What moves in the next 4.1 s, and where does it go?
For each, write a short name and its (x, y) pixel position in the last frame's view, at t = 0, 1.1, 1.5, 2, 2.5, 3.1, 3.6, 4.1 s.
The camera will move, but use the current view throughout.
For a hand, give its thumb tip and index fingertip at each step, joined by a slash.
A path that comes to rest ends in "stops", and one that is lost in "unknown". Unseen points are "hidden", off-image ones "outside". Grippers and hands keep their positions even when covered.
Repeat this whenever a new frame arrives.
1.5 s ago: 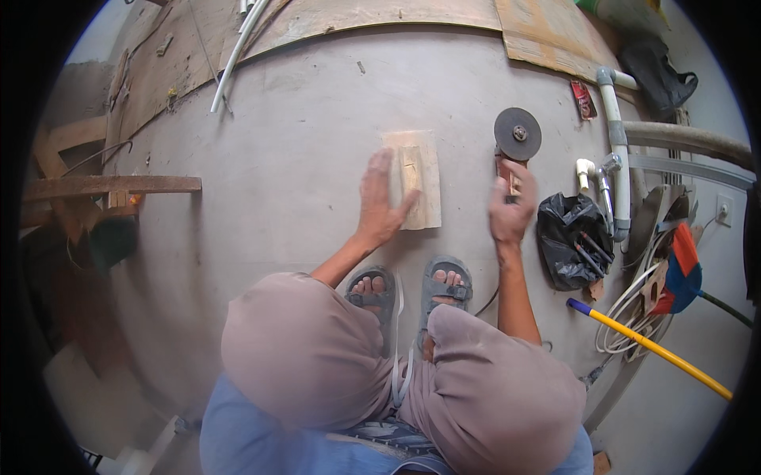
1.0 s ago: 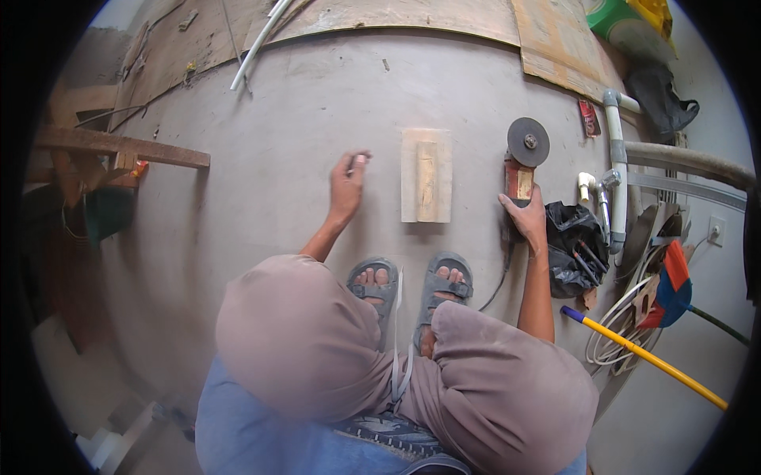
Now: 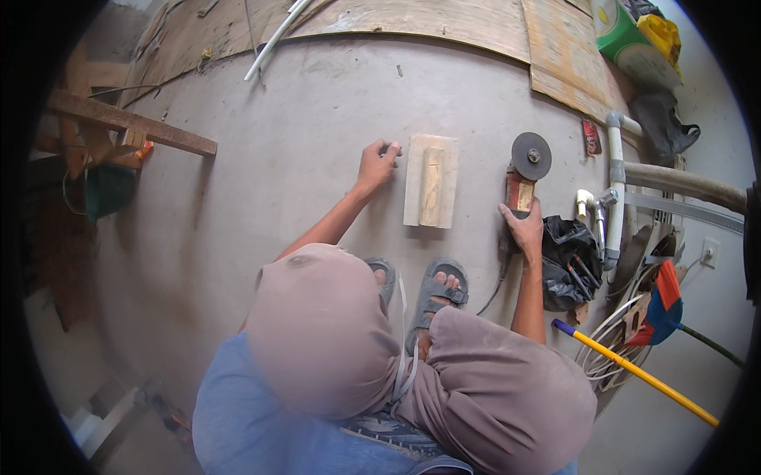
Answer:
red and black angle grinder: (521, 191) (525, 212) (567, 233) (660, 213) (522, 220) (506, 221) (500, 197) (480, 176)
left hand: (398, 143)/(398, 150) (497, 290)/(494, 265) (508, 304)/(504, 308) (538, 288)/(531, 298) (505, 287)/(497, 271) (487, 288)/(479, 279) (463, 240)/(452, 205) (441, 178)/(421, 139)
right hand: (503, 206)/(524, 199) (541, 195)/(526, 187) (583, 223)/(574, 208) (688, 204)/(658, 185) (555, 222)/(520, 206) (531, 226)/(507, 211) (485, 204)/(496, 191) (467, 181)/(480, 166)

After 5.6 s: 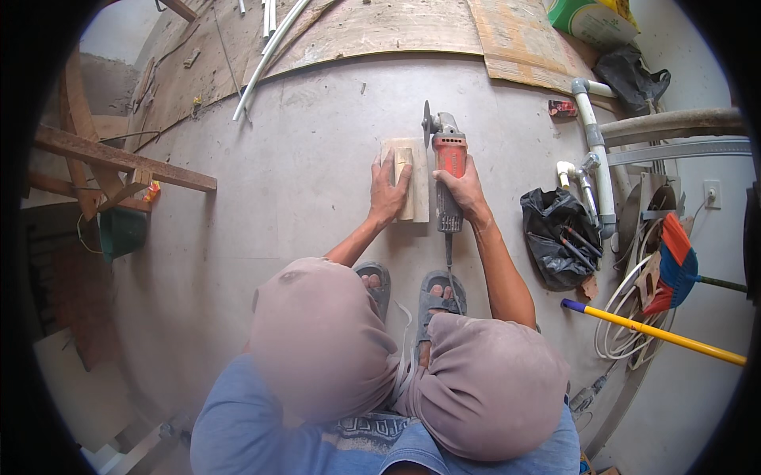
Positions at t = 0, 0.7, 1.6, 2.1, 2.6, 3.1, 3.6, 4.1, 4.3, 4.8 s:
red and black angle grinder: hidden (448, 165) (448, 167) (447, 169) (447, 171) (447, 177) (448, 179) (447, 182) stops

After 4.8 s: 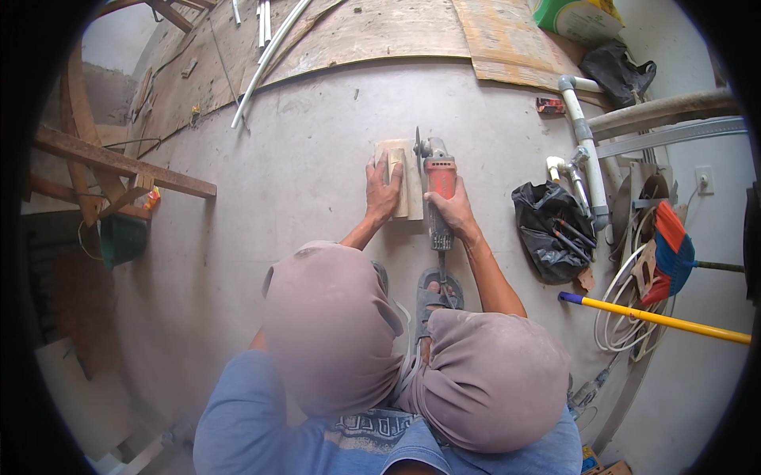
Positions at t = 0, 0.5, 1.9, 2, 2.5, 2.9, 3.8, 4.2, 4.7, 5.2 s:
red and black angle grinder: (440, 186) (440, 190) (439, 196) (441, 197) (442, 200) (441, 202) (442, 207) (442, 209) stops
right hand: (427, 193)/(442, 180) (427, 195)/(442, 182) (427, 203)/(442, 187) (428, 204)/(443, 188) (429, 206)/(444, 194) (429, 208)/(443, 196) (429, 214)/(444, 200) (428, 217)/(446, 201) stops

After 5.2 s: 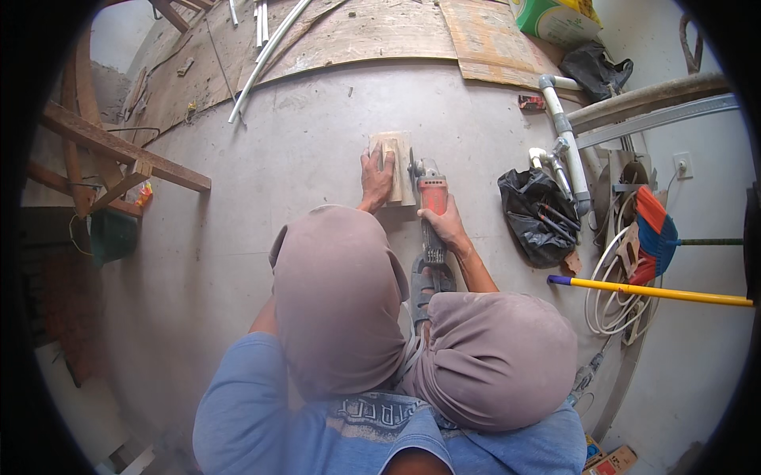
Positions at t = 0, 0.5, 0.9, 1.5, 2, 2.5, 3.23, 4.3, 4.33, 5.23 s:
red and black angle grinder: (433, 203) (434, 207) (434, 210) (434, 213) (435, 215) (435, 217) (472, 204) (466, 192) stops
plastering trowel with wooden handle: (390, 169) (391, 169) (391, 168) (390, 168) (390, 168) (389, 168) (388, 168) (360, 116) (361, 116) (352, 132)

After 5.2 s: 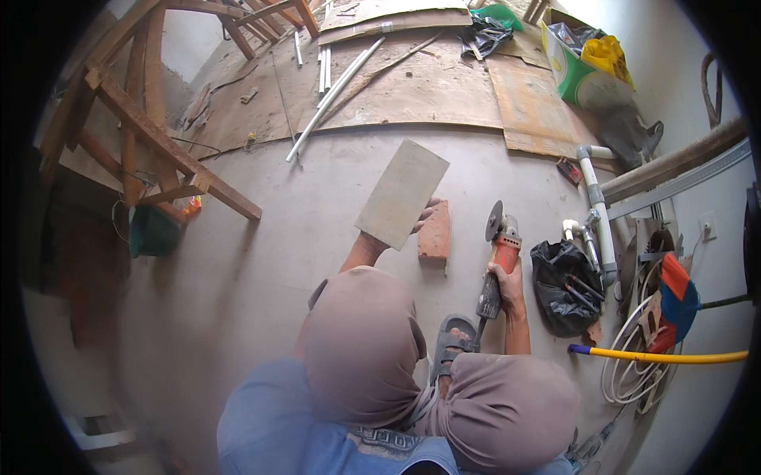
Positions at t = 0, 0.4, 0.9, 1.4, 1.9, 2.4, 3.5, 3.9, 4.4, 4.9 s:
plastering trowel with wooden handle: (403, 194) (410, 194) (433, 226) (432, 224) (431, 224) (432, 215) (434, 224) stops
left hand: (384, 184)/(423, 184) (401, 194)/(421, 196) (407, 202)/(434, 193) (438, 227)/(411, 207) (412, 230)/(415, 235) (414, 224)/(416, 226) (418, 234)/(410, 229) (420, 228)/(416, 221) (414, 229)/(416, 233) (423, 242)/(419, 239)

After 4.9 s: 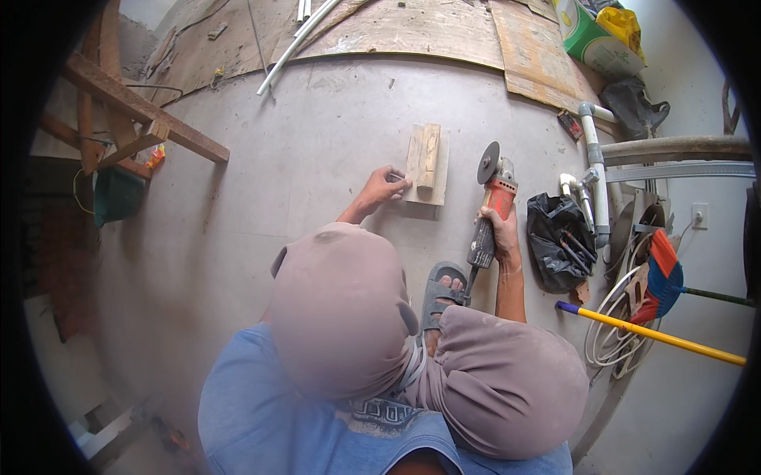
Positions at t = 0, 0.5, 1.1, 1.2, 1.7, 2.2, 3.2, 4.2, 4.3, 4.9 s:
red and black angle grinder: (496, 207) (495, 207) (497, 203) (497, 203) (495, 205) (491, 204) (478, 170) (472, 157) (473, 158) (484, 160)
plastering trowel with wooden handle: (427, 164) (429, 165) (432, 148) (433, 146) (424, 152) (422, 169) (424, 174) (422, 169) (426, 169) (430, 171)
left hand: (410, 182)/(404, 179) (435, 170)/(409, 145) (432, 168)/(424, 134) (433, 165)/(424, 131) (429, 167)/(415, 135) (430, 179)/(414, 154) (428, 166)/(410, 148) (434, 164)/(415, 146) (438, 167)/(418, 144) (480, 202)/(475, 209)
right hand: (484, 208)/(493, 201) (483, 207)/(493, 200) (485, 205)/(498, 195) (485, 205)/(497, 196) (483, 206)/(494, 197) (480, 206)/(491, 196) (465, 173)/(475, 164) (461, 157)/(472, 151) (462, 159)/(474, 152) (467, 159)/(486, 148)

